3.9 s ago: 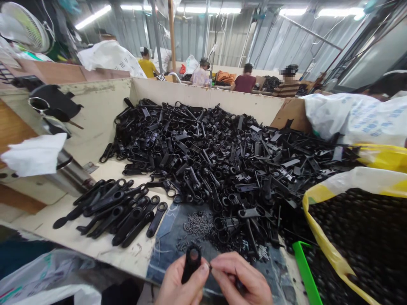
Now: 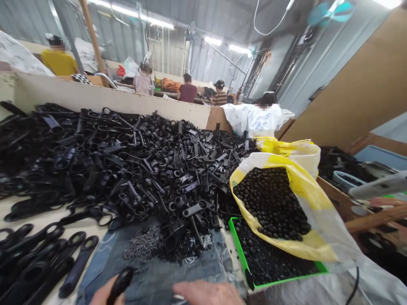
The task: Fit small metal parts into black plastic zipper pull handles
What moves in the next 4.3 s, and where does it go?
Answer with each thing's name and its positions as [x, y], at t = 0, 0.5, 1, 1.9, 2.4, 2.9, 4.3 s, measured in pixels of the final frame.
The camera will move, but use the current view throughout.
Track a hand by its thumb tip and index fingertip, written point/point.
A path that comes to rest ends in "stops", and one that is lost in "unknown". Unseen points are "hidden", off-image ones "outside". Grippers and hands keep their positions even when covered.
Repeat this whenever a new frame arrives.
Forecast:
black plastic zipper pull handle: hidden hidden [140, 293] [144, 294] [146, 294] [145, 295] outside
thin metal pin tool: hidden [222, 207] [215, 209] [211, 265] [218, 266] hidden [227, 304]

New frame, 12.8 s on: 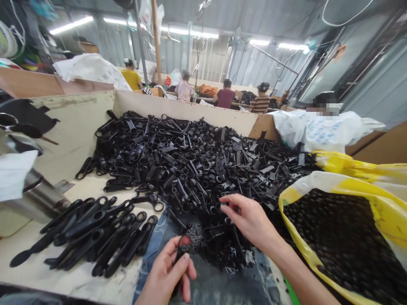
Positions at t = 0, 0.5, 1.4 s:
black plastic zipper pull handle: [179, 267] [182, 287] [194, 303]
thin metal pin tool: [225, 217] [233, 240] [239, 269]
left hand: [193, 249]/[191, 243] [195, 276]/[195, 258] [201, 268]/[201, 264]
right hand: [221, 208]/[218, 207] [217, 231]/[211, 236] [225, 255]/[219, 251]

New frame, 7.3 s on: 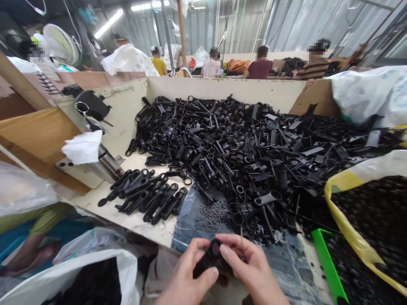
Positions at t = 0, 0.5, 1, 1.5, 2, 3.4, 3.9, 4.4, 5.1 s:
black plastic zipper pull handle: [207, 259] [207, 264] [195, 256] [208, 243] [207, 245] hidden hidden [210, 252] [211, 247]
thin metal pin tool: [242, 236] [234, 241] [251, 244] [235, 234] [239, 232] [270, 260] [264, 267] [257, 275] [258, 263]
small dark metal insert: hidden hidden hidden hidden hidden hidden hidden [228, 259] [232, 247]
left hand: [215, 270]/[211, 247] [219, 263]/[220, 256] [200, 254]/[200, 260] [201, 239]/[210, 239] [197, 242]/[207, 245] unknown
right hand: [221, 246]/[215, 240] [216, 243]/[208, 243] [238, 236]/[233, 229] [244, 229]/[234, 230] [243, 230]/[234, 227] [270, 270]/[266, 270] unknown

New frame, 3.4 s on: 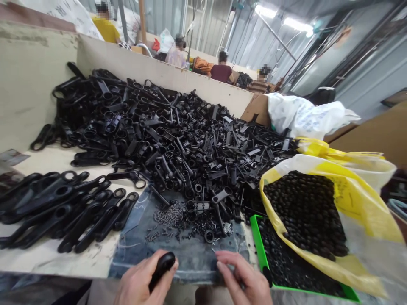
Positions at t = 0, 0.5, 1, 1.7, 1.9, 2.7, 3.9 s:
black plastic zipper pull handle: hidden hidden [158, 273] [160, 268] [160, 264] [167, 262] [172, 264]
thin metal pin tool: [219, 257] [214, 267] [208, 281] [209, 269] [209, 265] [212, 269] [217, 258]
small dark metal insert: hidden hidden [179, 274] [184, 259] [186, 255] [187, 256] [192, 256]

